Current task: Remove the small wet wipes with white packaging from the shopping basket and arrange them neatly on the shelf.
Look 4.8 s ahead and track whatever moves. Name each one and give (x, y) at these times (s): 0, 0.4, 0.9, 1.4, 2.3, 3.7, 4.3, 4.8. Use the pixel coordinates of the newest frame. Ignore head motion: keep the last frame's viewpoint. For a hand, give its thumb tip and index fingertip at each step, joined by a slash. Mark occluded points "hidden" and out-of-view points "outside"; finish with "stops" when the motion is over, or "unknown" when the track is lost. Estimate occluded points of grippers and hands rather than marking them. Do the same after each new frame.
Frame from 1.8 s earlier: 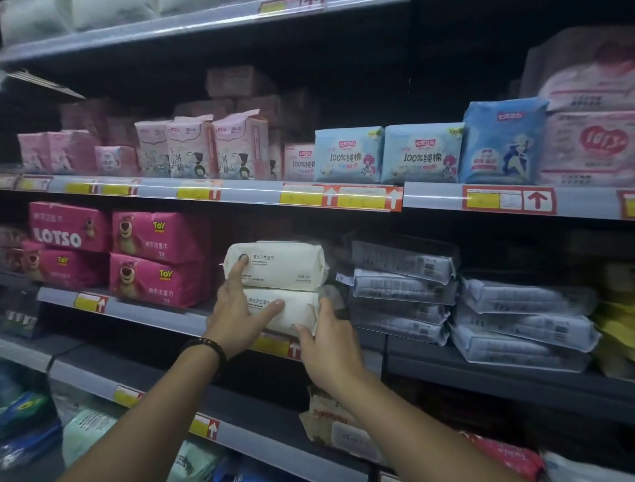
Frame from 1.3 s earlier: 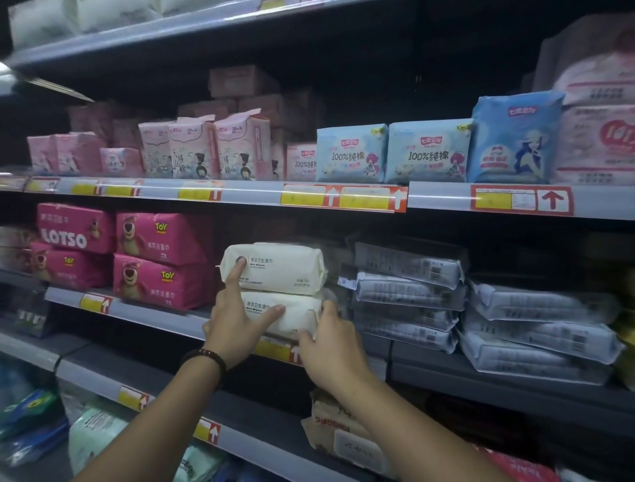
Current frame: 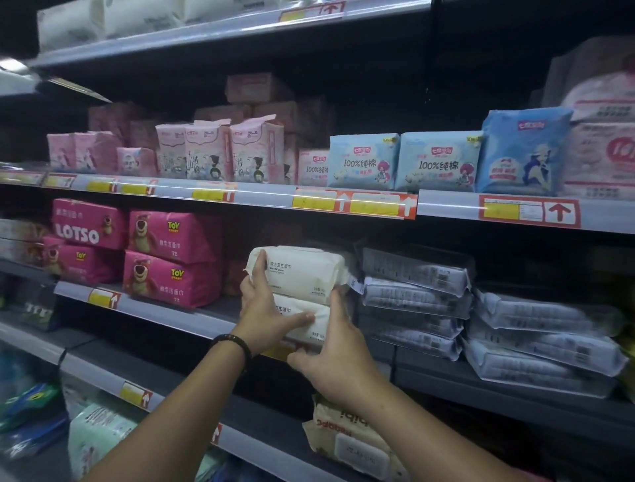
left hand: (312, 317)/(262, 250) (315, 315)/(265, 253) (393, 357)/(393, 310) (426, 351)/(404, 298) (444, 352)/(444, 282) (571, 444)/(527, 370) (600, 440)/(563, 362) (615, 467)/(574, 388)
right hand: (293, 352)/(328, 280) (292, 360)/(329, 285) (414, 373)/(420, 332) (417, 368)/(448, 329) (425, 334)/(460, 282) (591, 403)/(603, 358) (587, 391)/(595, 360) (575, 382)/(598, 352)

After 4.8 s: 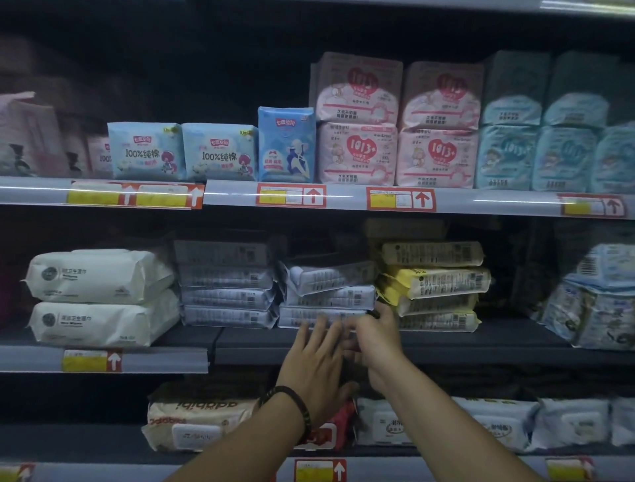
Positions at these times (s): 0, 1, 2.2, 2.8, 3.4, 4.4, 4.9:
stack of three grey-blue wipes packs: (327, 295) (320, 296) (314, 297) stops
stack of yellow wipes packs: (434, 286) (434, 286) (427, 284) (419, 286) (408, 281) (393, 279) (391, 281)
left hand: (361, 379)/(348, 329) (336, 345)/(319, 290) (422, 366)/(426, 307) (445, 352)/(427, 293) (457, 349)/(453, 293) (442, 319)/(443, 270) (437, 310)/(431, 270)
right hand: (341, 325)/(363, 299) (334, 321)/(359, 287) (461, 320)/(469, 306) (464, 321)/(464, 295) (455, 322)/(441, 290) (436, 282)/(431, 274) (439, 313)/(434, 295)

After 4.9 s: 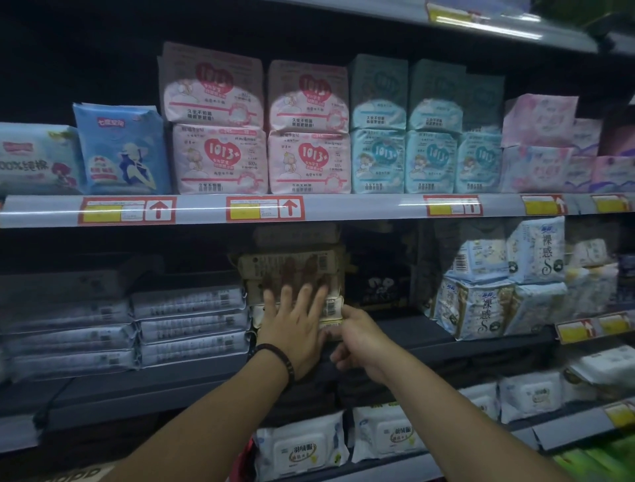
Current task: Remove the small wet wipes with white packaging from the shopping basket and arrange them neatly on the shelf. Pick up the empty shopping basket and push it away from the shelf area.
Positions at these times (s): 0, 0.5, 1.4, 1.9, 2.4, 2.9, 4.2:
left hand: (327, 321)/(322, 280) (329, 332)/(331, 280) outside outside outside outside outside
right hand: (331, 324)/(331, 303) (334, 326)/(333, 303) outside outside outside outside outside

